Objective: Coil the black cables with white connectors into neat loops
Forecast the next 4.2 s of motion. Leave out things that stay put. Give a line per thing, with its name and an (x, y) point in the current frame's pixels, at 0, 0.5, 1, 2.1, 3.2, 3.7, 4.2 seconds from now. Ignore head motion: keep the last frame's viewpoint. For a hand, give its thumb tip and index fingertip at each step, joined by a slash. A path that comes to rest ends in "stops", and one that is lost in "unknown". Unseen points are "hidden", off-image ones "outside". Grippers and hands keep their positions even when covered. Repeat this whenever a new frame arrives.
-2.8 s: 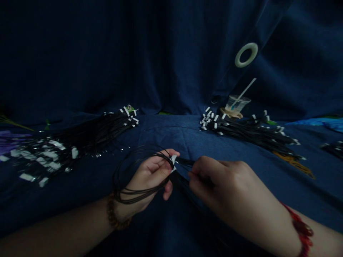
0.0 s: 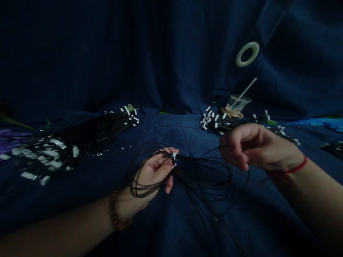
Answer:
left hand: (178, 162)/(177, 152) (177, 161)/(177, 152) (176, 159)/(176, 153) (178, 163)/(180, 156) (174, 155)/(174, 149) (177, 158)/(176, 151) (178, 160)/(177, 153)
right hand: (234, 161)/(234, 158) (227, 134)/(217, 135) (230, 132)/(225, 142) (195, 174)/(198, 186) (232, 195)/(230, 207) (193, 181)/(195, 194) (197, 177)/(188, 179)

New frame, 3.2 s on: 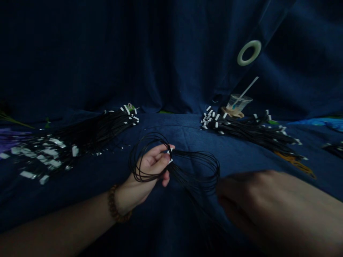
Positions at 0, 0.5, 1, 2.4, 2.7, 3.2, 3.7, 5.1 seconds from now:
bunch of black cables with white connectors: (171, 159) (173, 161) (175, 163) (174, 163) (174, 163) (178, 167) (172, 160) (175, 160)
left hand: (174, 155)/(174, 148) (177, 158)/(176, 151) (178, 160)/(177, 153) (176, 161)/(177, 152) (176, 163)/(177, 153) (181, 167)/(181, 159) (174, 156)/(174, 149) (176, 158)/(175, 151)
right hand: (233, 196)/(231, 208) (193, 180)/(195, 194) (198, 177)/(188, 179) (195, 171)/(194, 175) (194, 171)/(194, 176) (187, 173)/(188, 178) (222, 206)/(217, 219) (185, 179)/(182, 191)

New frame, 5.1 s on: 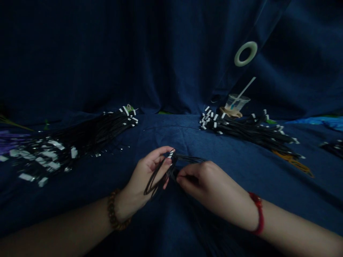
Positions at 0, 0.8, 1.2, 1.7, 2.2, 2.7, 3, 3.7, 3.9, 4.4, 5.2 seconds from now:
bunch of black cables with white connectors: (174, 161) (173, 161) (169, 159) (170, 159) (176, 168) (177, 171) (178, 171) (173, 162) (170, 158) (171, 161) (170, 159)
left hand: (174, 158)/(174, 152) (175, 162)/(173, 152) (171, 155)/(171, 149) (173, 156)/(172, 150) (176, 167)/(177, 157) (178, 171)/(178, 160) (179, 171)/(179, 162) (175, 159)/(174, 152) (174, 155)/(171, 147) (176, 159)/(174, 151) (172, 156)/(170, 147)
right hand: (183, 179)/(181, 191) (197, 185)/(189, 184) (256, 191)/(259, 210) (279, 93)/(253, 89) (190, 179)/(193, 188) (189, 180)/(192, 189) (188, 180)/(193, 191) (212, 178)/(214, 183) (224, 200)/(232, 222) (186, 182)/(182, 193) (295, 88)/(275, 99)

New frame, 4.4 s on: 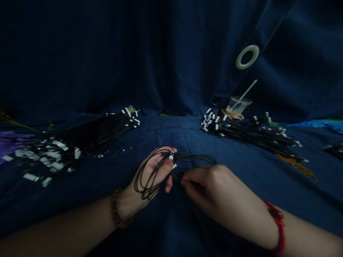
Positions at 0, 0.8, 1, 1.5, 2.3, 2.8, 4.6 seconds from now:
bunch of black cables with white connectors: (174, 163) (173, 161) (172, 165) (173, 166) (178, 170) (178, 170) (175, 163)
left hand: (178, 161)/(176, 153) (174, 158)/(173, 149) (174, 163)/(173, 152) (174, 165)/(173, 154) (181, 172)/(181, 161) (182, 167)/(180, 158) (176, 161)/(180, 155)
right hand: (188, 185)/(184, 195) (297, 94)/(277, 104) (200, 178)/(197, 180) (200, 181)/(204, 192) (193, 180)/(193, 190) (188, 175)/(175, 155) unknown

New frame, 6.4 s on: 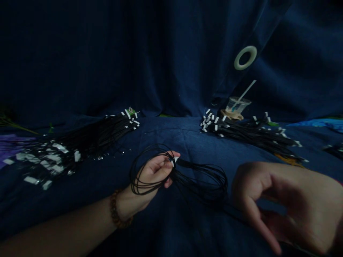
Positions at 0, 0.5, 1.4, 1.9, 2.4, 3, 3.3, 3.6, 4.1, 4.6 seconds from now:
bunch of black cables with white connectors: (174, 165) (170, 163) (178, 172) (179, 174) (182, 175) (172, 163) (171, 163) (174, 166) (177, 169) (173, 164)
left hand: (176, 163)/(179, 156) (173, 159)/(176, 152) (179, 172)/(183, 164) (180, 174)/(185, 163) (182, 177)/(187, 168) (174, 161)/(176, 153) (174, 162)/(175, 153) (176, 163)/(178, 157) (178, 166)/(181, 159) (174, 160)/(176, 153)

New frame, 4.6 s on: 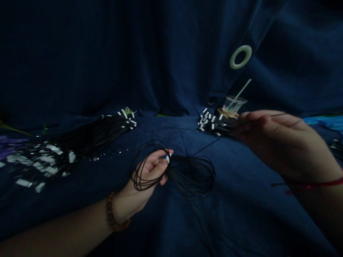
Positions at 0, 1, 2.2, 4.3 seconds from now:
bunch of black cables with white connectors: (169, 163) (175, 171) (169, 162) (170, 164)
left hand: (171, 159)/(172, 153) (174, 172)/(176, 163) (169, 160)/(172, 152) (173, 161)/(174, 153)
right hand: (265, 118)/(242, 120) (191, 183)/(193, 188) (197, 169)/(200, 160) outside/(254, 141)

